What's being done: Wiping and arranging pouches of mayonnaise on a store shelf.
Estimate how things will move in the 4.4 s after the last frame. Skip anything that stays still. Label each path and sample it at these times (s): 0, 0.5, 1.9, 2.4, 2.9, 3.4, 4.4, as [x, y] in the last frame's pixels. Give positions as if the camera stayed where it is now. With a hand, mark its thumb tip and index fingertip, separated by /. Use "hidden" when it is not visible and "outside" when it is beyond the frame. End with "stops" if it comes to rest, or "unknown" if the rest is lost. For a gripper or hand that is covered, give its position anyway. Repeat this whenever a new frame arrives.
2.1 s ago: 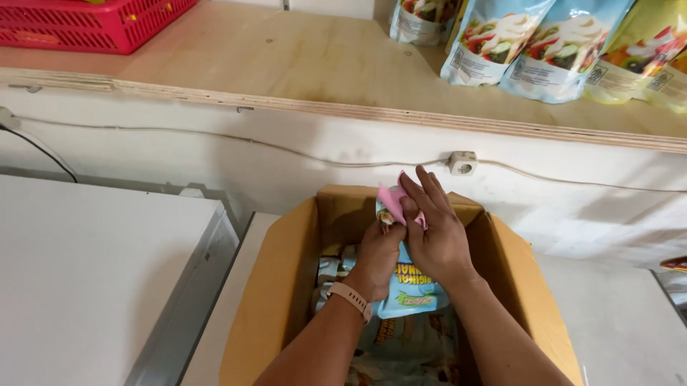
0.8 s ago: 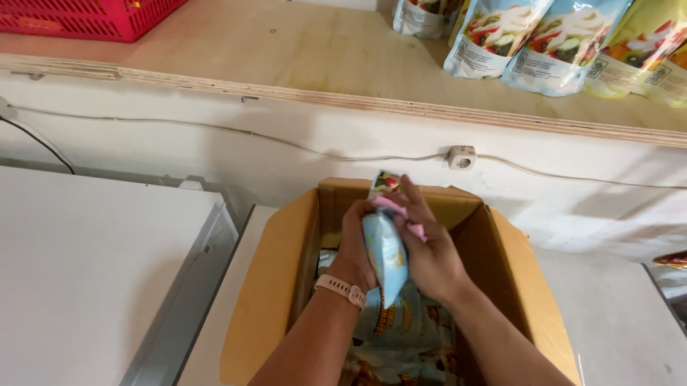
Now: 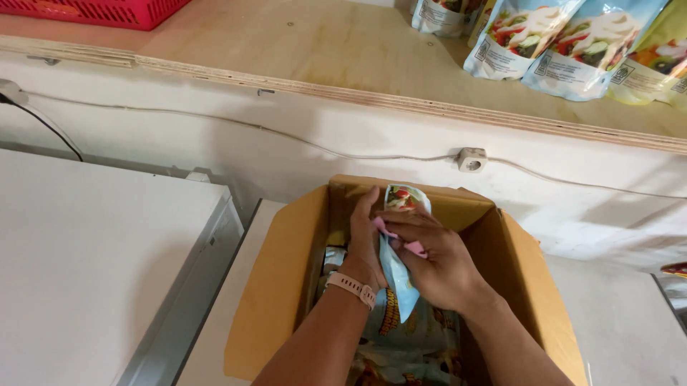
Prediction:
pink cloth: [399, 236] [445, 205] [489, 101] outside [433, 90] [434, 91] [427, 93]
light blue mayonnaise pouch: [399, 255] [423, 275] [448, 182] hidden outside outside outside
left hand: [375, 186]/[413, 199] [426, 201]/[448, 222] [399, 217]/[409, 208] [426, 72]/[426, 53] outside outside outside
right hand: [393, 242]/[380, 223] [445, 212]/[451, 183] [434, 115]/[436, 133] outside [411, 89]/[426, 93] [421, 86]/[425, 63] [419, 93]/[421, 72]

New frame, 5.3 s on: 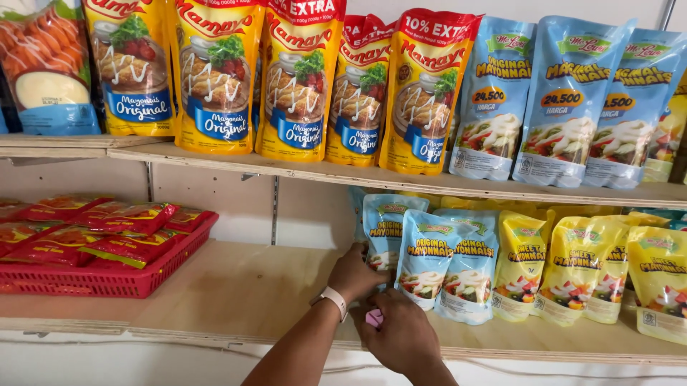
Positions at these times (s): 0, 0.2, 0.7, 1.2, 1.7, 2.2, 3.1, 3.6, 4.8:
pink cloth: [374, 317] [378, 313] [394, 307] [461, 277] [459, 260] [446, 247] [434, 292] [445, 311] outside
light blue mayonnaise pouch: [386, 234] [390, 236] [411, 248] [411, 248] [411, 248] [411, 248] [411, 248] [411, 248] hidden
left hand: [394, 276]/[374, 252] [386, 282]/[368, 258] [432, 226]/[411, 215] [421, 214]/[416, 235] [400, 201]/[406, 223] [396, 197]/[397, 223] [418, 304]/[387, 254] [418, 301]/[391, 256] outside
right hand: [361, 316]/[371, 309] [365, 312]/[374, 306] [386, 304]/[388, 295] [471, 241]/[463, 238] [455, 219]/[458, 243] [447, 213]/[449, 229] [440, 273]/[443, 267] [434, 306]/[444, 290] outside

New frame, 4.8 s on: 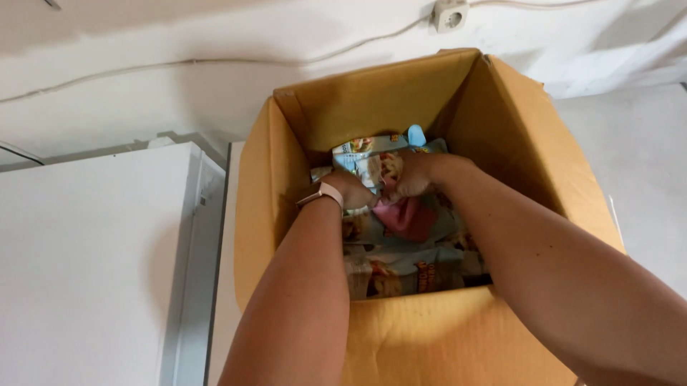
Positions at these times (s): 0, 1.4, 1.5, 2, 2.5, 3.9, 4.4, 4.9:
pink cloth: [404, 217] [384, 73] [383, 71] [329, 70] hidden [353, 96] [400, 47] [326, 141]
light blue mayonnaise pouch: [376, 172] [402, 155] [395, 157] [332, 105] [351, 120] [310, 104] [369, 136] [361, 132]
left hand: [376, 203]/[356, 195] [405, 130]/[414, 125] [388, 107]/[408, 114] [285, 70]/[323, 71] [301, 68]/[322, 69] [332, 85]/[372, 84] [350, 95]/[392, 92] [328, 90]/[363, 90]
right hand: [386, 204]/[399, 159] [403, 54]/[401, 50] [403, 54]/[396, 48] [354, 124]/[347, 71] [356, 85]/[365, 134] [359, 125]/[342, 111] [395, 39]/[402, 38] [336, 142]/[324, 129]

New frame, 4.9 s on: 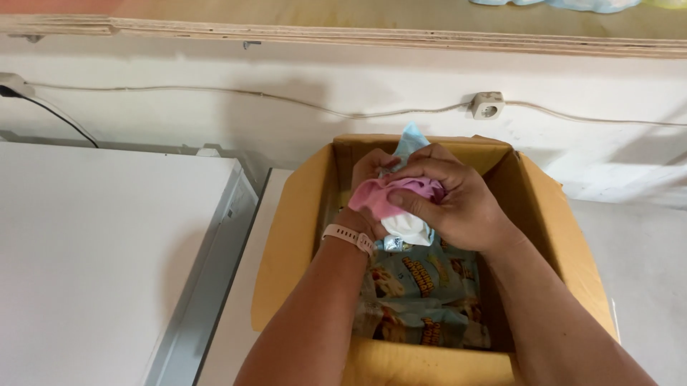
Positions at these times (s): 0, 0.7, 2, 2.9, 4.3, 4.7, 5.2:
pink cloth: [389, 194] [415, 141] [445, 153] [504, 149] outside [346, 12] outside
light blue mayonnaise pouch: [408, 193] [414, 134] [402, 201] [442, 214] outside outside outside
left hand: [388, 153]/[417, 159] [364, 125]/[399, 135] [420, 218]/[422, 210] [450, 206]/[458, 200] outside outside outside
right hand: [397, 197]/[389, 184] [454, 130]/[425, 118] [450, 144]/[451, 147] [554, 134]/[546, 109] outside outside outside

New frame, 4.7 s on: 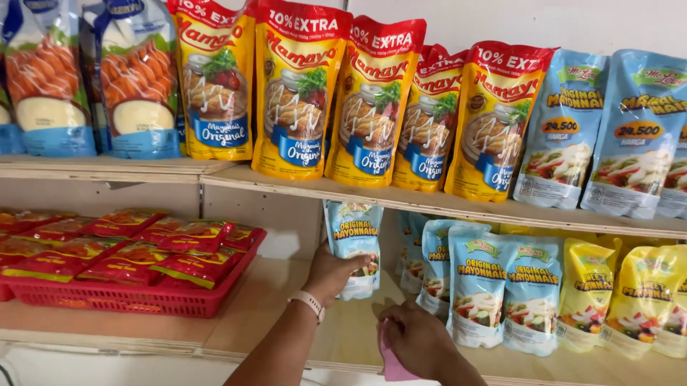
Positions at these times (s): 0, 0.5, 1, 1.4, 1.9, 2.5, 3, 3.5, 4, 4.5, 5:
pink cloth: [391, 356] [385, 350] [388, 345] [389, 351] outside outside outside outside outside outside outside
light blue mayonnaise pouch: [354, 247] [382, 240] [391, 242] [389, 243] [389, 243] hidden hidden hidden hidden hidden hidden
left hand: [370, 256]/[366, 240] [392, 240]/[384, 225] [387, 277]/[382, 254] [391, 283]/[362, 247] [416, 347]/[413, 348] outside outside outside outside outside outside
right hand: [389, 326]/[382, 318] [388, 324]/[381, 320] [391, 325]/[385, 317] [389, 320]/[383, 314] [422, 370]/[426, 371] outside outside outside outside outside outside

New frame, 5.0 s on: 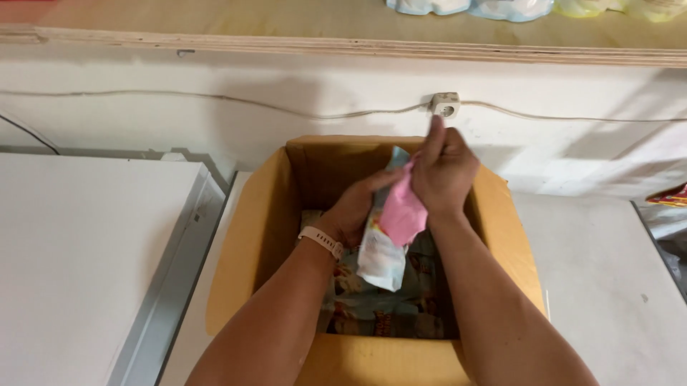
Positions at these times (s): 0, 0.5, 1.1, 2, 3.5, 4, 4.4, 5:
pink cloth: [404, 209] [391, 165] [462, 144] [356, 189] [358, 114] [383, 172] [413, 137] [404, 197]
light blue mayonnaise pouch: [386, 225] [391, 222] [408, 199] [346, 171] [340, 155] [351, 159] [357, 171] [366, 178]
left hand: [397, 173]/[417, 180] [373, 151]/[402, 158] [420, 179]/[426, 179] [308, 117]/[339, 126] [321, 124]/[351, 127] [324, 128]/[340, 131] [335, 136]/[374, 146] [347, 165]/[366, 158]
right hand: [433, 121]/[423, 153] [377, 165]/[395, 149] [445, 133]/[448, 140] [354, 195]/[342, 164] [377, 177]/[359, 136] [374, 164]/[365, 148] [435, 127]/[425, 101] [410, 127]/[404, 148]

